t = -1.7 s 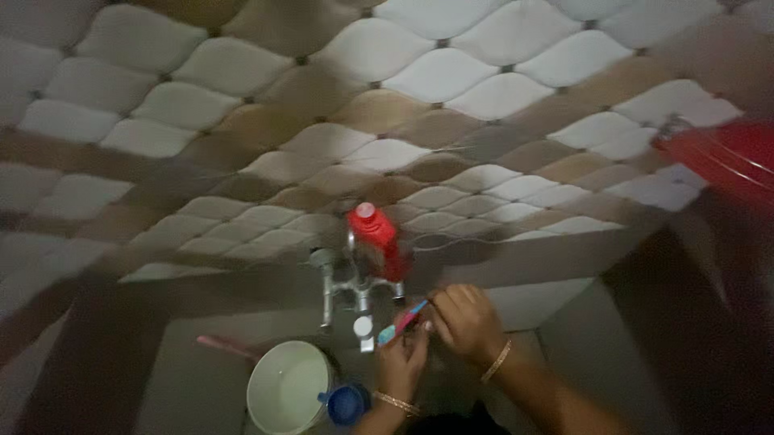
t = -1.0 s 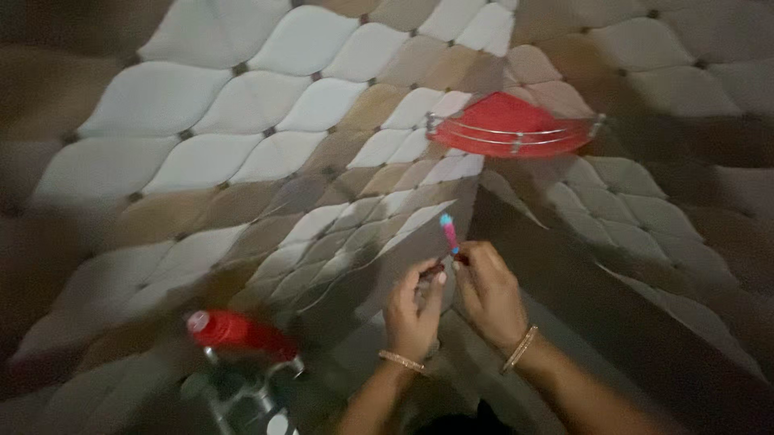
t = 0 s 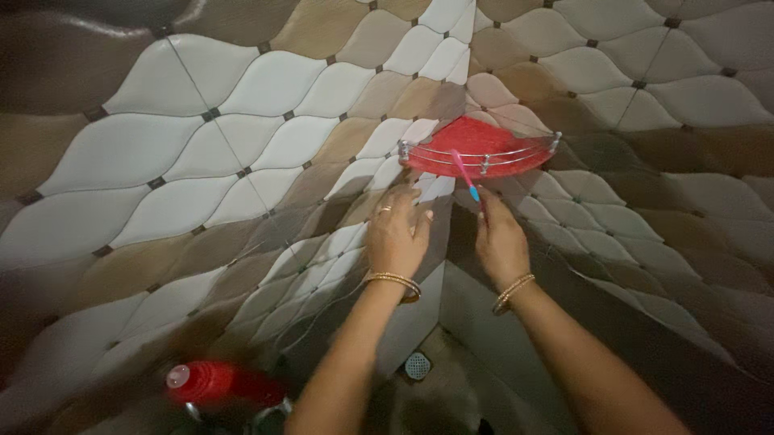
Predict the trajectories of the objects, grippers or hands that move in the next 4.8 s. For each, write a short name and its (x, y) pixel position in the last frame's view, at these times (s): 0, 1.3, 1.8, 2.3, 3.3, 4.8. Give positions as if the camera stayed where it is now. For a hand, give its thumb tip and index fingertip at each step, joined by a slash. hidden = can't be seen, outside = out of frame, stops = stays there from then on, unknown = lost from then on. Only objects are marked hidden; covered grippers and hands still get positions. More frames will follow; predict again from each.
pink and blue toothbrush: (472, 188) (469, 145) (476, 139) (448, 146) stops
left hand: (428, 215)/(416, 193) (409, 212)/(402, 166) (418, 204)/(415, 153) (410, 203)/(416, 152) (406, 209)/(414, 152) (404, 203)/(414, 152)
right hand: (482, 213)/(482, 187) (485, 149)/(477, 139) (488, 147)/(481, 139) (468, 152)/(456, 141) (465, 144)/(460, 138) (467, 145)/(463, 139)

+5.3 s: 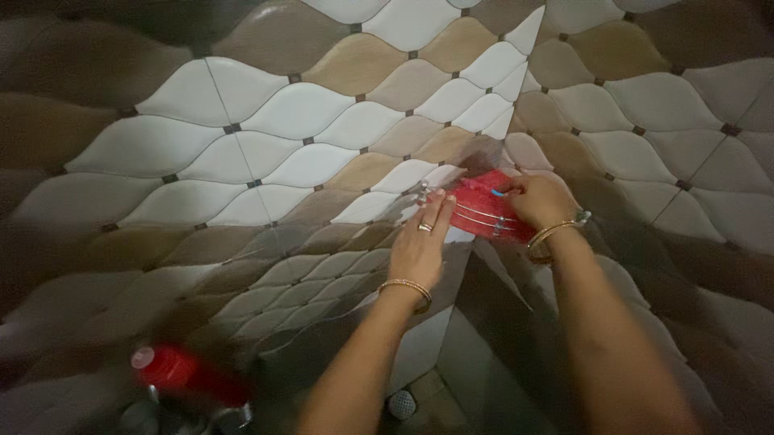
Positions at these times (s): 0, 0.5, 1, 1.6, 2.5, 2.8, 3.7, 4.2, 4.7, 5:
pink and blue toothbrush: (495, 192) (510, 188) (520, 178) (509, 198) (506, 201) (529, 200) (477, 204) (498, 201) (475, 205) (466, 203)
right hand: (511, 195)/(506, 190) (522, 192)/(520, 185) (529, 185)/(528, 181) (526, 207)/(515, 195) (522, 213)/(516, 198) (538, 210)/(534, 198) (492, 209)/(489, 200) (519, 201)/(509, 195) (491, 207)/(486, 199) (486, 207)/(480, 199)

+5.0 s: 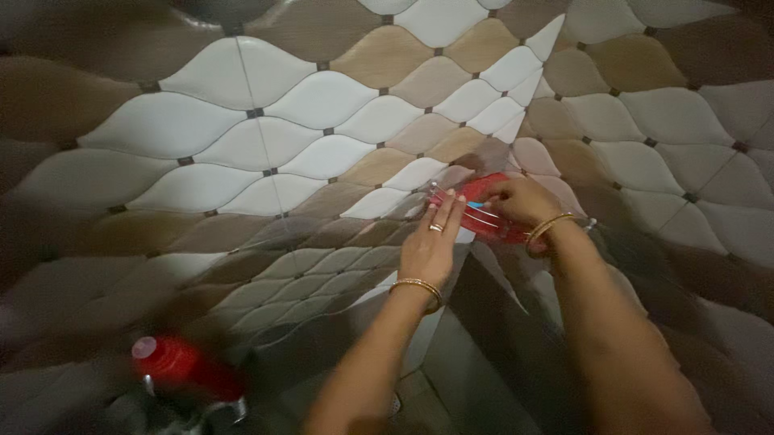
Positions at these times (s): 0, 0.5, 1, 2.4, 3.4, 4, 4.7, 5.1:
pink and blue toothbrush: (472, 204) (476, 201) (481, 198) (490, 204) (497, 216) (489, 212) (495, 212) (522, 220)
left hand: (439, 237)/(459, 201) (449, 240)/(465, 200) (450, 239)/(466, 201) (455, 235)/(468, 199) (448, 239)/(465, 200) stops
right hand: (492, 209)/(486, 201) (494, 202)/(491, 191) (498, 198)/(493, 188) (492, 206)/(489, 203) (516, 218)/(510, 214) (502, 215)/(505, 212) (510, 211)/(513, 212) (538, 218)/(536, 221)

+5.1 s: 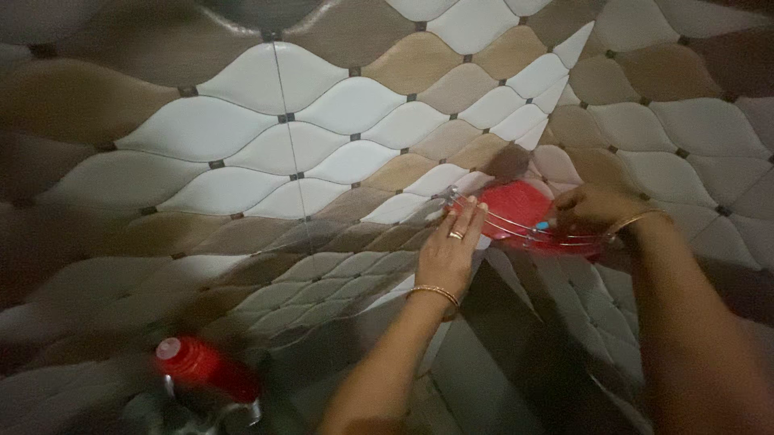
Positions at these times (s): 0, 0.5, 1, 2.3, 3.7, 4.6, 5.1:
pink and blue toothbrush: (538, 226) (512, 218) (527, 224) (556, 228) (537, 201) (591, 226) (592, 224)
right hand: (555, 223)/(553, 227) (527, 219)/(536, 220) (548, 227)/(543, 226) (577, 240)/(569, 224) (550, 207)/(542, 203) (601, 256)/(605, 237) (598, 255)/(607, 234)

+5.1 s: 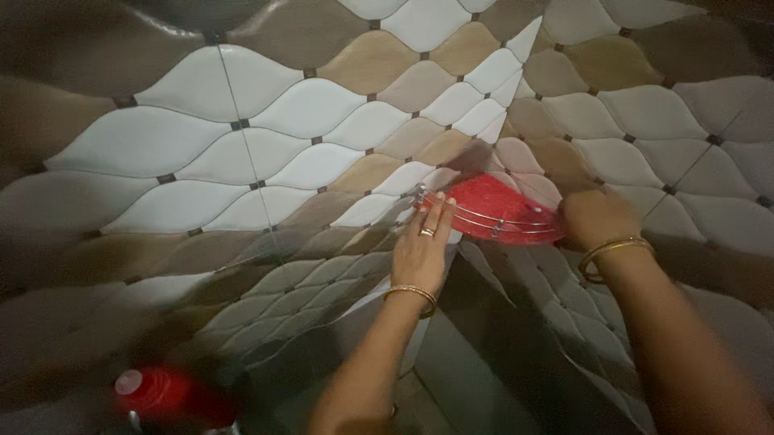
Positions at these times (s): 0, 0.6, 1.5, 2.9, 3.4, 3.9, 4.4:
pink and blue toothbrush: (555, 213) (557, 210) (566, 212) (561, 214) (569, 212) (552, 206) (575, 213)
right hand: (563, 242)/(569, 221) (563, 241)/(573, 221) (566, 239)/(582, 218) (568, 241)/(586, 227) (563, 240)/(591, 220) (562, 232)/(559, 213) (580, 224)/(595, 215)

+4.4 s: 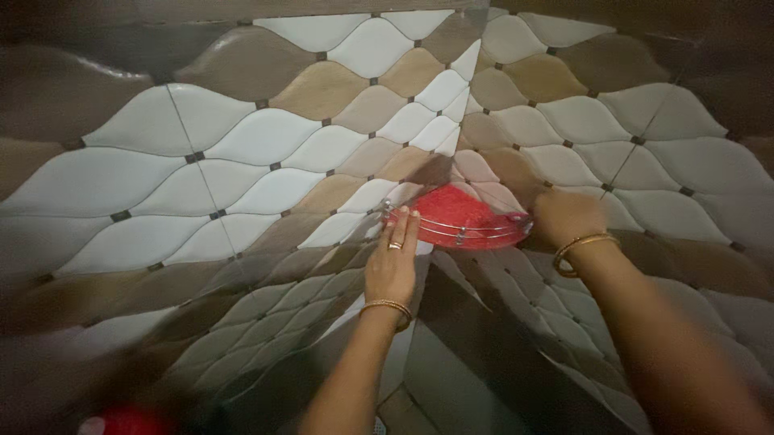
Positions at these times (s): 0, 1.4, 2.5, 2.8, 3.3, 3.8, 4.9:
pink and blue toothbrush: (530, 217) (512, 237) (481, 263) (498, 262) (534, 251) (504, 263) (520, 261)
right hand: (535, 227)/(547, 217) (525, 249)/(525, 234) (485, 283)/(487, 265) (502, 281)/(509, 270) (536, 265)/(544, 255) (510, 278)/(514, 263) (523, 278)/(525, 274)

